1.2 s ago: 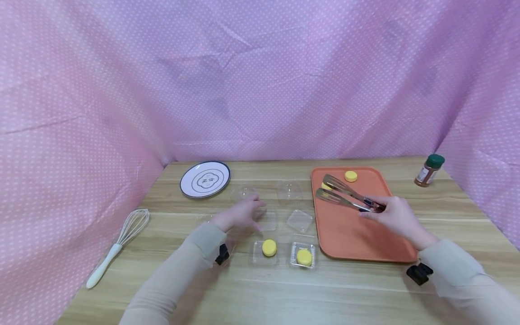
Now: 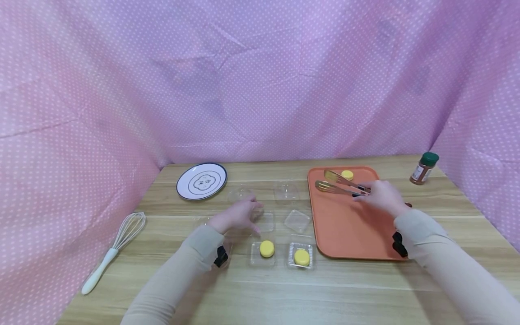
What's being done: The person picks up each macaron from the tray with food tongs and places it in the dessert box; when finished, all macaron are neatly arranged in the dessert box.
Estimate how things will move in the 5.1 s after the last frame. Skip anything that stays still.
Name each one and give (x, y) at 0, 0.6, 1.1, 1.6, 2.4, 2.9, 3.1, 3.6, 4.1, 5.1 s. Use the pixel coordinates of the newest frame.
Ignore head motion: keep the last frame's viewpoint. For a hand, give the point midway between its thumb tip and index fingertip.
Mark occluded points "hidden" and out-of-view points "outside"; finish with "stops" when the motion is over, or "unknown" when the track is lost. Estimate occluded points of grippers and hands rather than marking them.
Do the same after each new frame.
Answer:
metal food tongs: (360, 190) (357, 193) (358, 192) (358, 192) (359, 191) (358, 192) (354, 193) (338, 200) (324, 204) (310, 212)
yellow macaron: (323, 186) (323, 186) (324, 185) (323, 185) (322, 183) (317, 185) (313, 186) (295, 196) (282, 204) (268, 214)
right hand: (355, 194) (353, 197) (355, 198) (354, 195) (355, 193) (351, 196) (347, 195) (332, 202) (319, 207) (304, 215)

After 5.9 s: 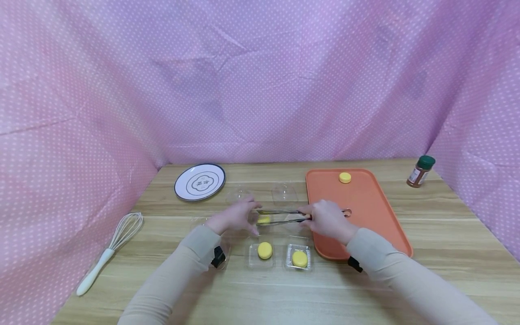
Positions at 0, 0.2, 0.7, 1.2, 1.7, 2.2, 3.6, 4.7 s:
metal food tongs: (303, 216) (303, 215) (304, 216) (303, 217) (302, 217) (300, 218) (305, 216) (351, 206)
left hand: (259, 223) (259, 223) (258, 222) (259, 222) (259, 223) (259, 222) (258, 222) (267, 211)
right hand: (296, 220) (296, 220) (296, 220) (295, 220) (294, 220) (295, 222) (298, 220) (343, 208)

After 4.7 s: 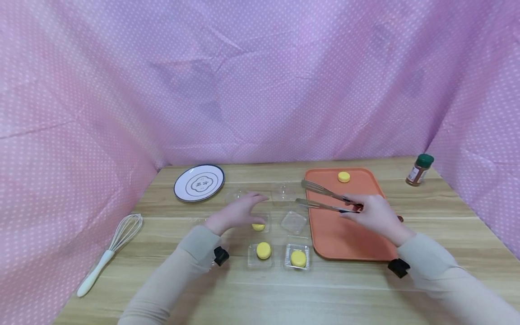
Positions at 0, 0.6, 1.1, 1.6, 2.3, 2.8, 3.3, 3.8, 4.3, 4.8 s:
metal food tongs: (349, 205) (375, 213) (380, 215) (379, 216) (383, 203) (384, 191) (380, 186) (377, 185) (376, 186) (378, 189)
left hand: (265, 212) (285, 211) (294, 217) (296, 221) stops
right hand: (341, 208) (368, 214) (374, 217) (373, 218) (378, 203) (377, 192) (376, 186) (373, 187) (371, 190) (374, 192)

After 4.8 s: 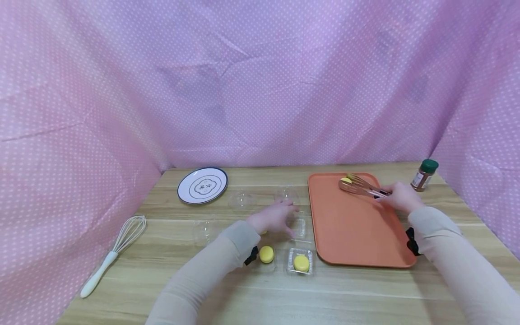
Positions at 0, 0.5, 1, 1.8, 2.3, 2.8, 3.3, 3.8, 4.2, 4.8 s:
metal food tongs: (382, 193) (382, 194) (384, 192) (385, 194) (381, 205) (368, 214) (358, 218) (350, 220) stops
yellow macaron: (346, 182) (344, 183) (345, 179) (339, 180) (330, 191) (316, 204) (306, 212) (300, 219) (297, 220) (298, 223)
right hand: (377, 197) (380, 197) (382, 194) (380, 196) (376, 206) (362, 215) (352, 219) (344, 224) (340, 224) (339, 224)

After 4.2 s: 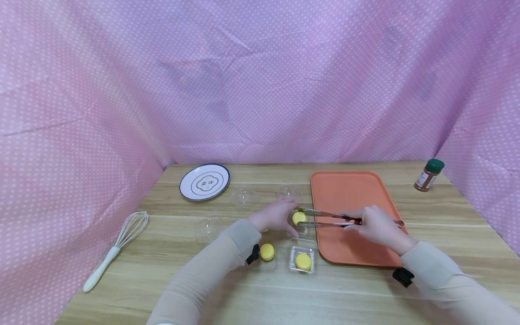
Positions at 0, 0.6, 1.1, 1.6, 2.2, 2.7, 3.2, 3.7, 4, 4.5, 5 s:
metal food tongs: (350, 220) (349, 219) (348, 219) (356, 216) (384, 212) (411, 214) (428, 220) (431, 223) stops
right hand: (343, 223) (342, 223) (342, 223) (350, 221) (382, 214) (411, 215) (432, 217) (438, 220) (437, 221) (435, 224) (437, 216)

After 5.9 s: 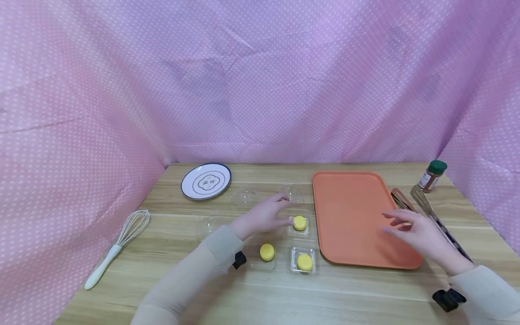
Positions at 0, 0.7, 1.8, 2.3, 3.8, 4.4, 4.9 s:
clear plastic dome lid: hidden (220, 253) (220, 253) (220, 254) (225, 244) (254, 226) (265, 221)
left hand: (293, 214) (264, 219) (229, 257) (229, 261) (228, 240) (245, 220) (257, 212)
right hand: (385, 223) (347, 236) (329, 247) (328, 248) (301, 249) (293, 240) (290, 233)

